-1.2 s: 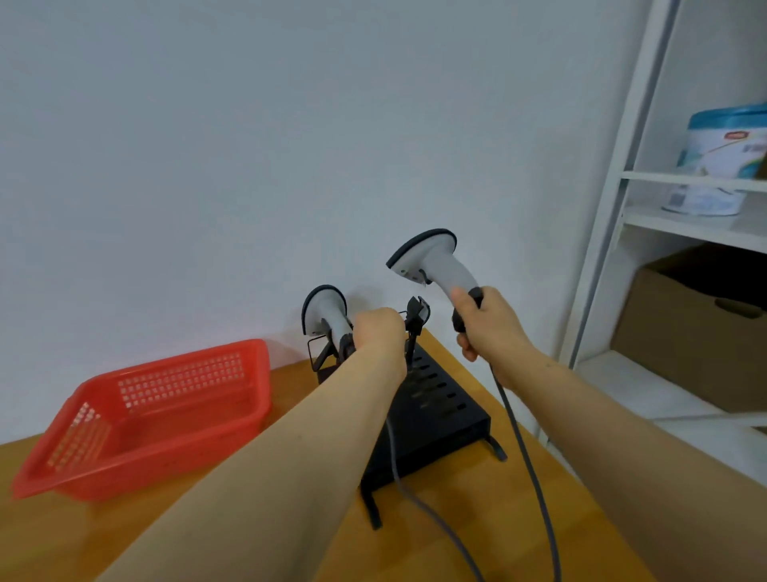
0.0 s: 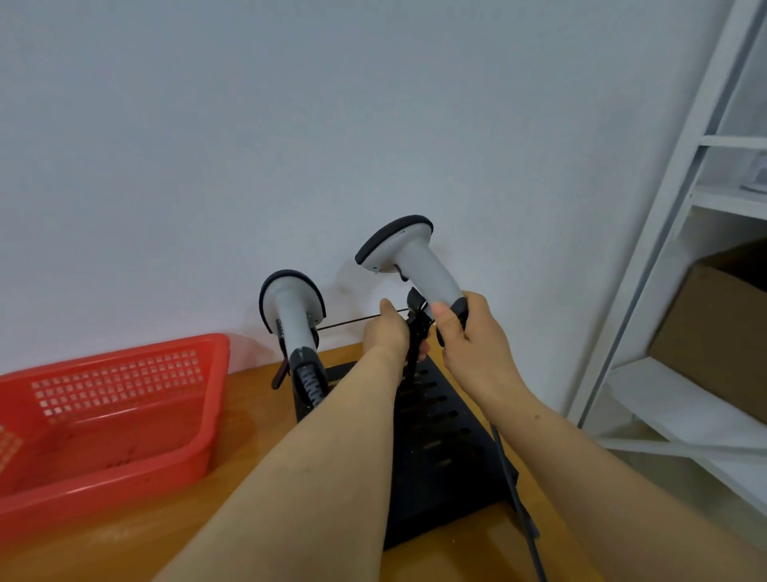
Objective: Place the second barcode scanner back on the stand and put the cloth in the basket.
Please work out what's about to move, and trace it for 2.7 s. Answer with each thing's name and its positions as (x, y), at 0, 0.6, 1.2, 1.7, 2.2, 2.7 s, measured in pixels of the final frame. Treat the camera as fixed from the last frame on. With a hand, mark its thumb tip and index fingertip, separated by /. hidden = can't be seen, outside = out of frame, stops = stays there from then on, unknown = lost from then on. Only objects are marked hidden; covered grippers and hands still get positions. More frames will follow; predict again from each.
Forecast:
gray and black barcode scanner: (417, 260) (404, 276) (400, 291) (397, 289) (396, 301) (396, 301)
left hand: (384, 305)/(413, 332) (372, 315)/(407, 340) (353, 310)/(375, 325) (363, 296)/(383, 313) (241, 330)/(291, 339) outside
right hand: (438, 300)/(441, 303) (418, 307)/(430, 294) (397, 317)/(416, 293) (406, 307)/(436, 299) (369, 354)/(385, 313) outside

